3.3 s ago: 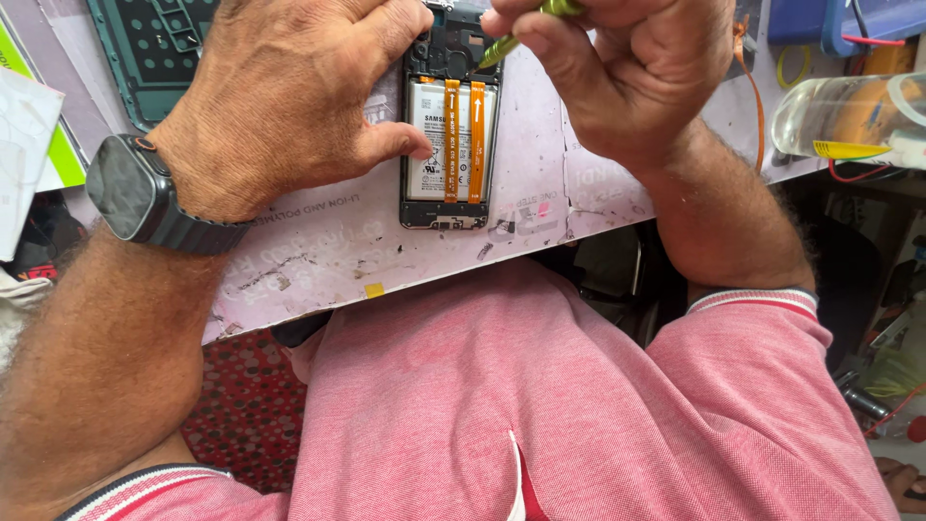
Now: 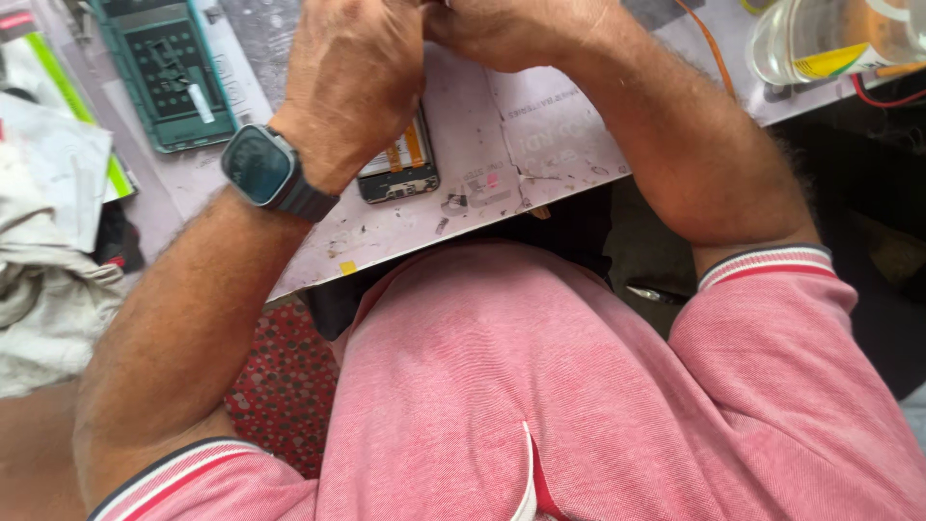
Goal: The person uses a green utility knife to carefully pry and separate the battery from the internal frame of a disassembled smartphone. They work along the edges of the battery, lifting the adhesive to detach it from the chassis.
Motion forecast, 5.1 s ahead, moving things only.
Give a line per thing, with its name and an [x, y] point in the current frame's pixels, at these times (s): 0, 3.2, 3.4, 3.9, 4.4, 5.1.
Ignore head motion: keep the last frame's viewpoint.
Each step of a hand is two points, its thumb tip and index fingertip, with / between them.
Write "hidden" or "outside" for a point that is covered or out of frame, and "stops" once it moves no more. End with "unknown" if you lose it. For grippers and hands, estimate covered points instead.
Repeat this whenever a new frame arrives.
opened smartphone with exposed battery: [396, 142] [362, 156] [357, 130] [341, 123] [350, 102] [363, 103]
lime-green precision screwdriver: hidden hidden hidden hidden [428, 88] [462, 107]
left hand: [392, 31]/[409, 11] [409, 64]/[396, 62] [369, 60]/[358, 74] [299, 57]/[292, 77] [345, 114]/[307, 45] [370, 140]/[327, 24]
right hand: [423, 17]/[432, 21] [413, 68]/[422, 56] [410, 82]/[436, 61] [406, 76]/[426, 56] [420, 116]/[424, 97] [604, 58]/[610, 42]

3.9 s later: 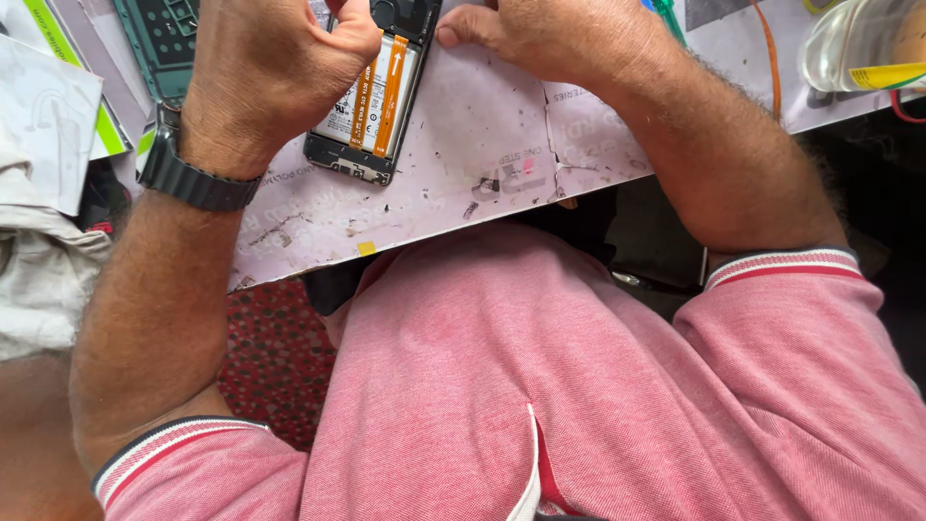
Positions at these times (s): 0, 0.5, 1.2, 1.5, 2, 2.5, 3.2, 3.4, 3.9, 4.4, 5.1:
opened smartphone with exposed battery: [378, 84] [391, 60] [403, 63] [402, 66] [406, 63] [419, 66] [420, 73] [418, 69] [403, 69] [402, 61] [401, 84]
lime-green precision screwdriver: hidden [480, 50] [514, 75] stops
green utility knife: hidden hidden hidden hidden hidden hidden hidden hidden [533, 41] [547, 50] [514, 85]
left hand: [336, 3]/[327, 26] [383, 74]/outside [407, 106]/outside [405, 103]/outside [411, 109]/outside [422, 108]/outside [421, 111]/outside [424, 106]/[398, 1] [427, 88]/[379, 2] [422, 75]/outside [421, 31]/[417, 9]
right hand: [448, 34]/[471, 12] [471, 82]/[476, 61] [679, 29]/[688, 11] unknown

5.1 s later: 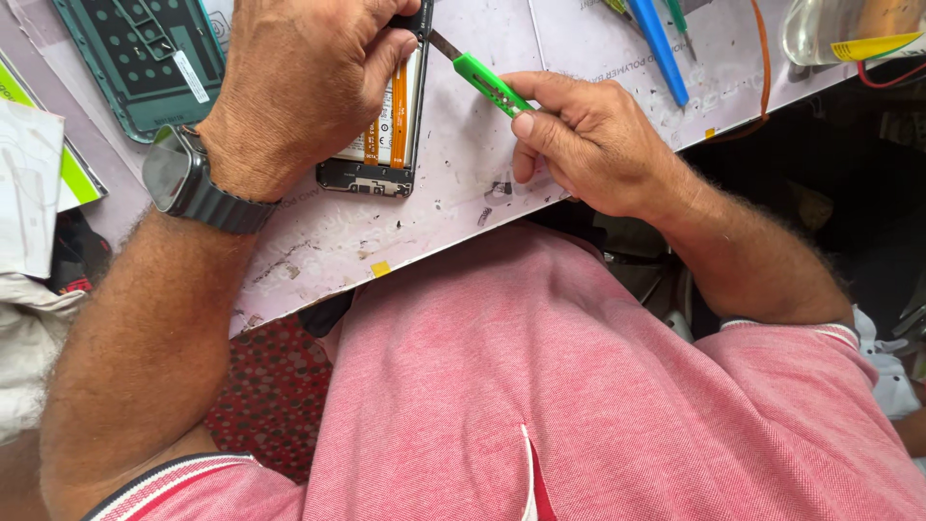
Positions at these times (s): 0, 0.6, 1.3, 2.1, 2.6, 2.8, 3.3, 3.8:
opened smartphone with exposed battery: [385, 98] [387, 97] [394, 96] [394, 97] [391, 97] [393, 98] [396, 134] [380, 172]
green utility knife: [503, 95] [496, 96] [500, 100] [500, 105] [506, 108] [530, 97] [530, 82] [532, 79]
left hand: [405, 41]/[400, 18] [408, 40]/[405, 28] [405, 31]/[407, 28] [405, 30]/[407, 31] [391, 28]/[403, 20] [395, 39]/[403, 31] [402, 47]/[403, 41] [358, 37]/outside
right hand: [520, 124]/[490, 87] [513, 120]/[481, 91] [520, 115]/[482, 97] [519, 110]/[478, 109] [528, 114]/[484, 109] [546, 102]/[503, 89] [544, 95]/[508, 73] [544, 99]/[509, 69]

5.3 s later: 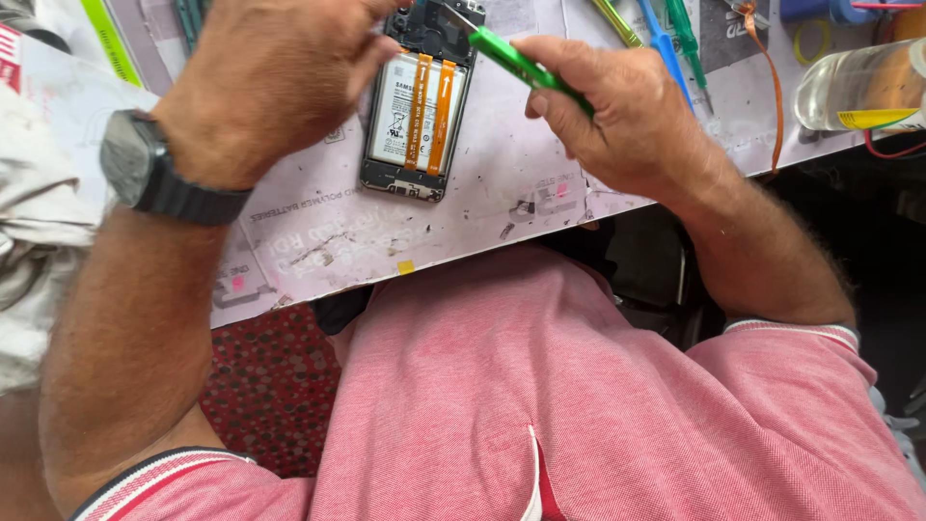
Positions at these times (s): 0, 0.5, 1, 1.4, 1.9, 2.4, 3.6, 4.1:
opened smartphone with exposed battery: [420, 98] [429, 104] [431, 101] [430, 99] [423, 93] [430, 99] [420, 80] [421, 90]
green utility knife: [532, 72] [524, 100] [522, 101] [520, 107] [534, 99] [548, 81] [574, 84] [558, 85]
left hand: [390, 47]/[377, 22] [426, 66]/[421, 28] [439, 51]/[428, 41] [433, 48]/[428, 38] [426, 42]/[430, 36] [427, 46]/[423, 53] [403, 9]/[399, 11] [399, 54]/[394, 14]
right hand: [544, 95]/[523, 45] [534, 136]/[507, 78] [536, 132]/[507, 80] [533, 127]/[502, 93] [550, 115]/[517, 75] [553, 99]/[529, 49] [562, 96]/[544, 43] [593, 24]/[605, 21]

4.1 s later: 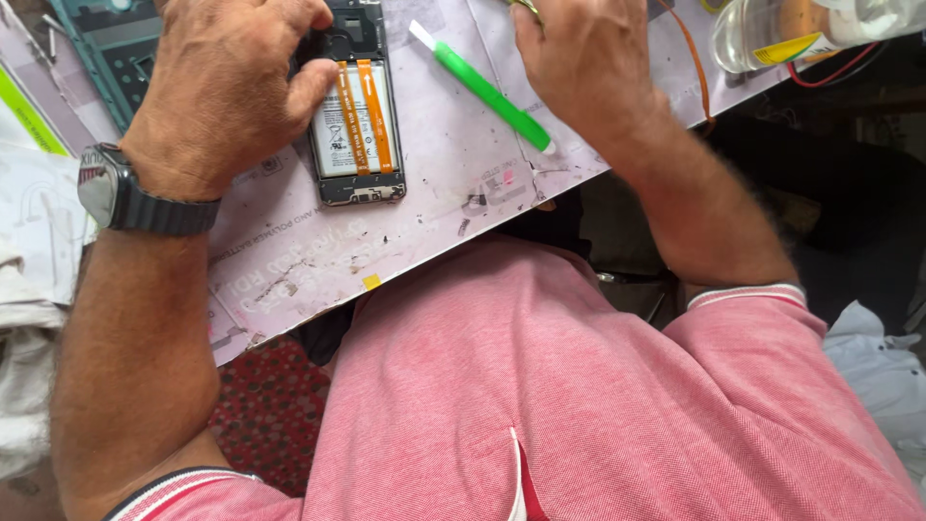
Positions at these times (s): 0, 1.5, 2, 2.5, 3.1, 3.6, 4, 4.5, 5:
lime-green precision screwdriver: [527, 6] hidden [382, 15] [395, 6] outside outside outside outside outside
green utility knife: [486, 91] [486, 91] [486, 91] [486, 91] [486, 91] [486, 91] [486, 91] [458, 46] [420, 34]
left hand: [328, 69]/[317, 32] [354, 75]/[338, 33] [376, 78]/[363, 54] [186, 73]/[161, 66] [342, 79]/[299, 15] [375, 93]/[349, 16] stops

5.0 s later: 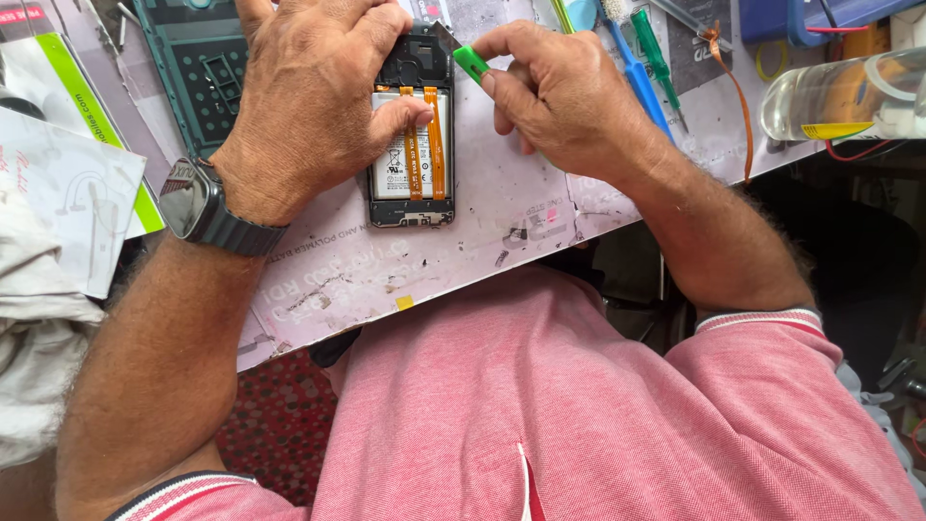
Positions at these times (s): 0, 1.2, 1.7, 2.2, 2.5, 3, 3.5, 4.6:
opened smartphone with exposed battery: [411, 126] [410, 128] [405, 130] [400, 129] [398, 129] [393, 128] [389, 127] [412, 139]
green utility knife: [483, 75] [492, 113] [494, 114] [494, 112] [494, 119] [498, 114] [502, 71] [498, 107]
left hand: [419, 113]/[396, 35] [413, 42]/[415, 33] [406, 39]/[407, 35] [407, 43]/[410, 30] [396, 27]/[405, 24] [413, 39]/[410, 41] [187, 34]/[203, 34] [399, 69]/[393, 39]
right hand: [489, 77]/[475, 59] [468, 75]/[449, 74] [470, 75]/[452, 74] [476, 75]/[454, 73] [475, 78]/[453, 76] [483, 74]/[464, 73] [504, 85]/[502, 60] [462, 71]/[452, 79]

